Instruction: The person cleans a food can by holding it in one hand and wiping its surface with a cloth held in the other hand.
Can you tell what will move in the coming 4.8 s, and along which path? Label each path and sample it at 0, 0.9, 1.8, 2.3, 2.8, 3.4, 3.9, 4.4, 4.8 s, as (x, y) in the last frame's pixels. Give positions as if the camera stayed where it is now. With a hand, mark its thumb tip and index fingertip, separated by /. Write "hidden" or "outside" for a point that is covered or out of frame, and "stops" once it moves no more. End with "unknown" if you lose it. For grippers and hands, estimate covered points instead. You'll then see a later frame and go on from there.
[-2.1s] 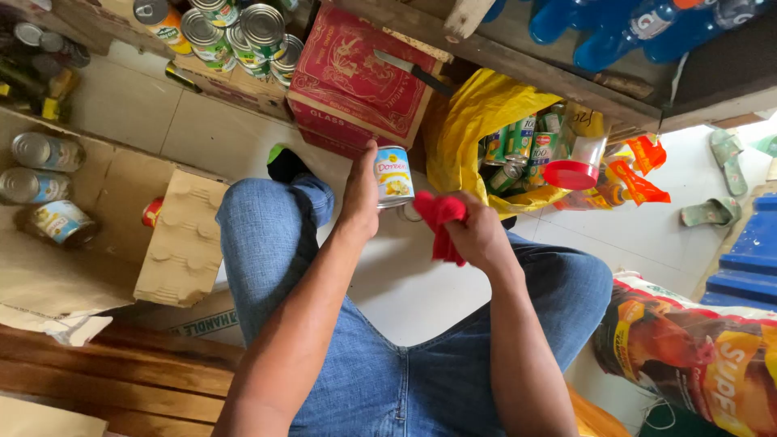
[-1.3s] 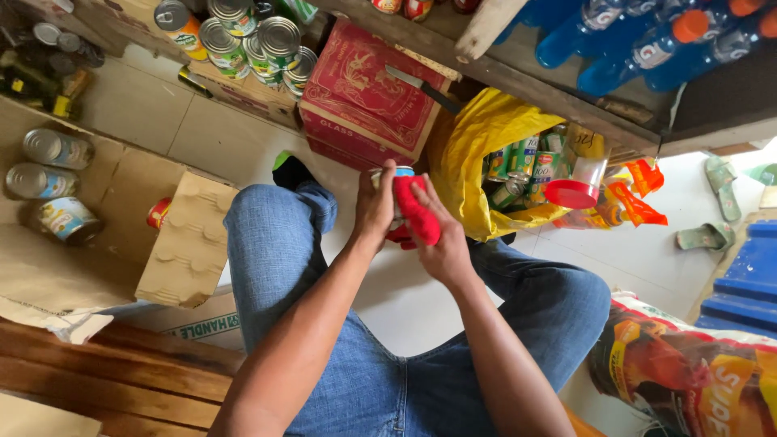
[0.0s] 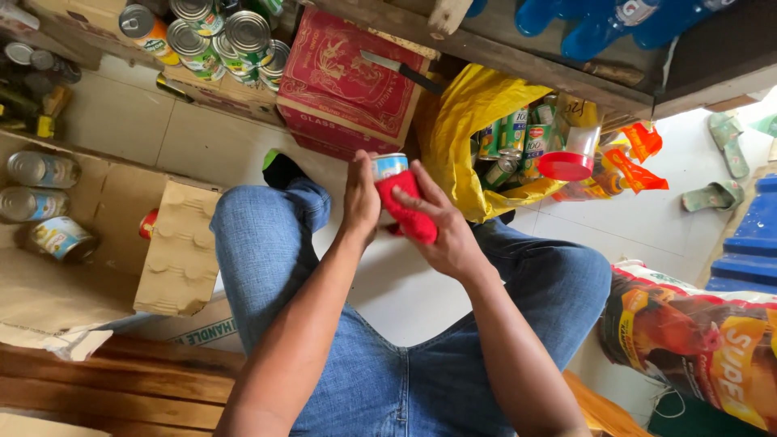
food can with blue and white label: (390, 180) (404, 192) (385, 173) (376, 169) (386, 175) (390, 179) (384, 182) (398, 195) (392, 195)
red cloth: (407, 206) (436, 196) (414, 216) (416, 215) (422, 213) (417, 220) (408, 217) (429, 203) (416, 197)
left hand: (358, 156)/(376, 154) (409, 166)/(398, 165) (372, 147)/(370, 150) (353, 141)/(374, 149) (364, 145)/(384, 155) (377, 153)/(387, 165) (354, 152)/(373, 163) (380, 155)/(394, 181) (378, 157)/(382, 165)
right hand: (404, 231)/(392, 192) (426, 194)/(430, 159) (408, 223)/(408, 195) (412, 217)/(414, 196) (418, 218)/(419, 199) (413, 227)/(415, 203) (406, 233)/(406, 203) (412, 205)/(425, 178) (403, 198)/(414, 178)

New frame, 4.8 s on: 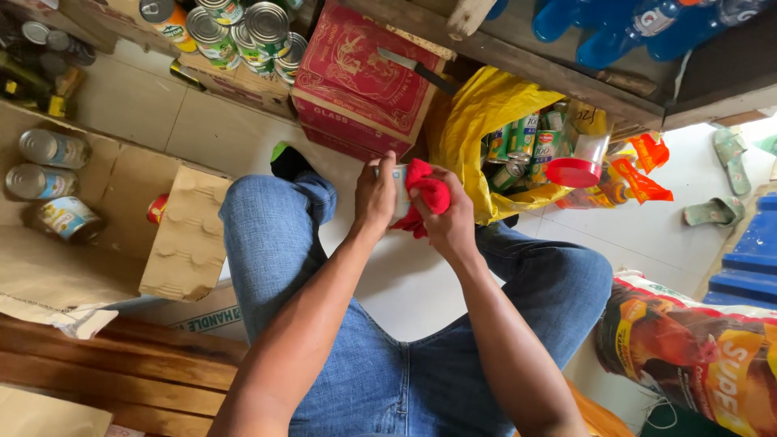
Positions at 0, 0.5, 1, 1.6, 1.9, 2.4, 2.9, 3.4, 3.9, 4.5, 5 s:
food can with blue and white label: (399, 192) (401, 193) (405, 197) (409, 196) (401, 188) (409, 189) (412, 201) (413, 204) (426, 192) (405, 184) (402, 180)
red cloth: (425, 194) (431, 196) (433, 199) (449, 190) (424, 192) (445, 189) (445, 196) (432, 222) (440, 218) (421, 208) (414, 205)
left hand: (389, 153)/(392, 162) (389, 157)/(401, 169) (401, 160)/(400, 170) (396, 158)/(405, 169) (385, 151)/(393, 163) (392, 151)/(406, 161) (400, 159)/(413, 156) (399, 161)/(419, 170) (424, 165)/(424, 169) (416, 168)/(400, 159) (397, 158)/(402, 158)
right hand: (411, 195)/(424, 176) (420, 190)/(432, 186) (421, 195)/(435, 189) (453, 174)/(461, 157) (418, 191)/(424, 167) (446, 179)/(449, 166) (467, 181)/(478, 164) (437, 184)/(440, 182) (464, 175)/(467, 167) (433, 183)/(437, 162) (412, 195)/(430, 161)

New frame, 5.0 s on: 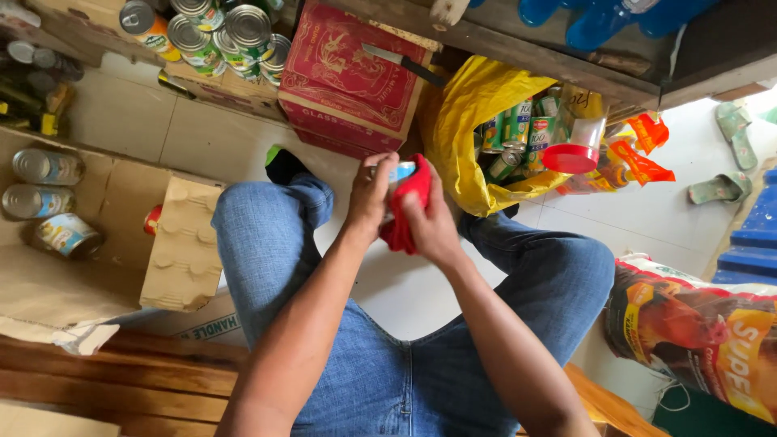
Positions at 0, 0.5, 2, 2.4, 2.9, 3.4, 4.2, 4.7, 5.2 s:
food can with blue and white label: (396, 180) (383, 190) (393, 184) (397, 193) (395, 192) (397, 194) (397, 191) (396, 179) (399, 182)
red cloth: (409, 204) (405, 205) (424, 222) (424, 209) (422, 210) (426, 205) (429, 205) (432, 207) (431, 211)
left hand: (390, 158)/(394, 158) (377, 155)/(386, 165) (365, 150)/(384, 175) (379, 154)/(384, 190) (376, 153)/(383, 188) (377, 153)/(385, 163) (380, 150)/(402, 168) (375, 154)/(401, 161) (386, 154)/(405, 168)
right hand: (406, 194)/(423, 159) (405, 224)/(401, 172) (424, 232)/(412, 201) (426, 222)/(413, 190) (424, 218)/(414, 191) (429, 213)/(419, 189) (427, 207)/(423, 183) (428, 212)/(424, 189) (429, 214)/(424, 194)

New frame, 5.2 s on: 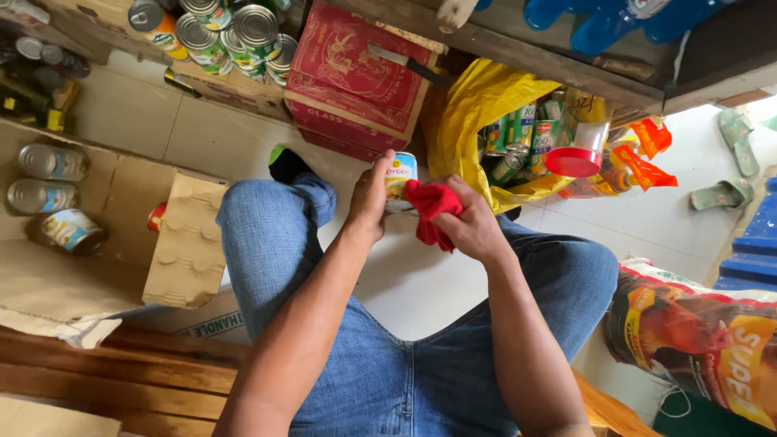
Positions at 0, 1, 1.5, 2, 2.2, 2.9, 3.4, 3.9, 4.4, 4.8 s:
food can with blue and white label: (399, 180) (412, 193) (403, 188) (401, 188) (407, 190) (407, 189) (393, 180) (393, 178) (394, 181) (408, 194)
red cloth: (432, 209) (445, 190) (436, 202) (434, 208) (439, 200) (437, 196) (427, 205) (430, 209) (429, 211) (439, 196)
left hand: (387, 152)/(406, 166) (417, 168)/(423, 176) (407, 163)/(415, 171) (404, 163)/(411, 174) (414, 165)/(419, 173) (397, 157)/(405, 167) (381, 148)/(381, 161) (377, 147)/(380, 159) (380, 149)/(381, 163) (402, 162)/(410, 181)
right hand: (430, 212)/(425, 192) (441, 190)/(441, 169) (433, 200)/(430, 188) (429, 208)/(427, 194) (436, 198)/(433, 188) (435, 198)/(432, 178) (425, 208)/(423, 187) (428, 213)/(425, 198) (424, 213)/(422, 198) (434, 196)/(433, 176)

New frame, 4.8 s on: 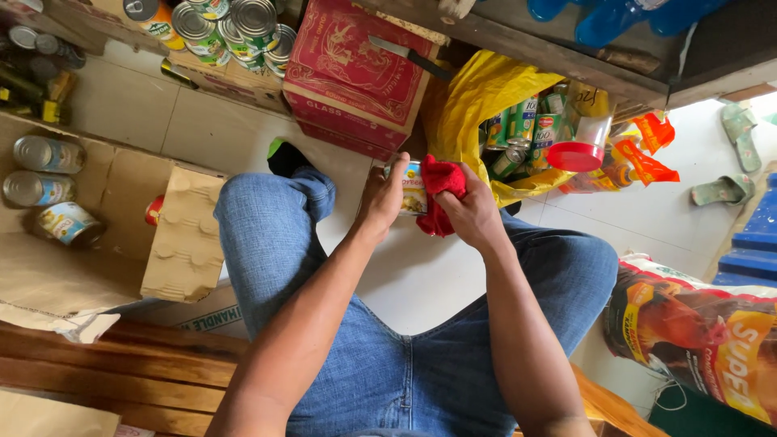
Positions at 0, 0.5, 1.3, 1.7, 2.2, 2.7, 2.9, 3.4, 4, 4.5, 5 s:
food can with blue and white label: (410, 188) (397, 174) (398, 177) (398, 175) (417, 194) (397, 173) (415, 194) (407, 186) (406, 181) (408, 185) (411, 189)
red cloth: (442, 191) (430, 198) (428, 205) (430, 208) (447, 188) (427, 199) (443, 189) stops
left hand: (404, 156)/(412, 175) (386, 143)/(395, 162) (389, 146)/(390, 160) (387, 144)/(387, 155) (413, 158)/(409, 173) (383, 140)/(386, 159) (412, 159)/(415, 181) (400, 152)/(407, 172) (396, 148)/(397, 160) (400, 149)/(401, 159) (408, 154)/(412, 169)
right hand: (436, 190)/(436, 170) (425, 212)/(424, 182) (423, 212)/(420, 188) (427, 219)/(424, 197) (439, 192)/(441, 167) (422, 205)/(423, 185) (440, 196)/(438, 171) (429, 200)/(431, 176) (428, 199)/(432, 176) stops

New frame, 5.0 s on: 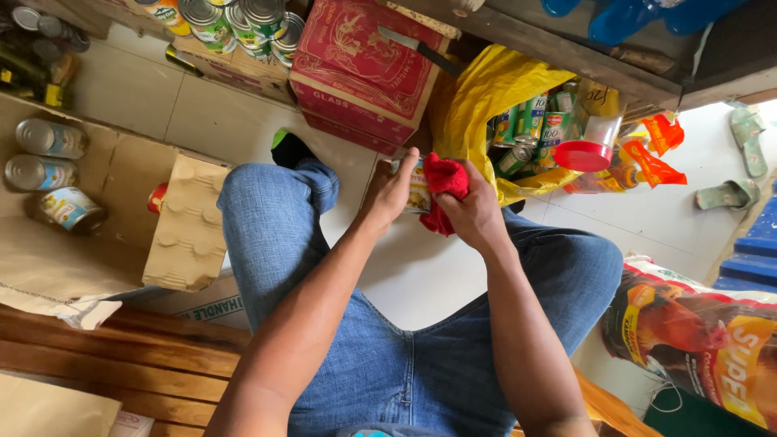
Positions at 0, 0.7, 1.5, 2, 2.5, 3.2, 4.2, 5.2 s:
food can with blue and white label: (415, 186) (421, 193) (417, 189) (409, 180) (399, 167) (409, 182) stops
left hand: (414, 150)/(417, 166) (424, 157)/(423, 178) (420, 154)/(418, 177) (408, 147)/(415, 166) (387, 133)/(398, 151) (407, 146)/(413, 163) (410, 147)/(416, 158) (409, 146)/(412, 166)
right hand: (438, 193)/(441, 169) (446, 193)/(449, 167) (441, 193)/(445, 167) (433, 198)/(436, 175) stops

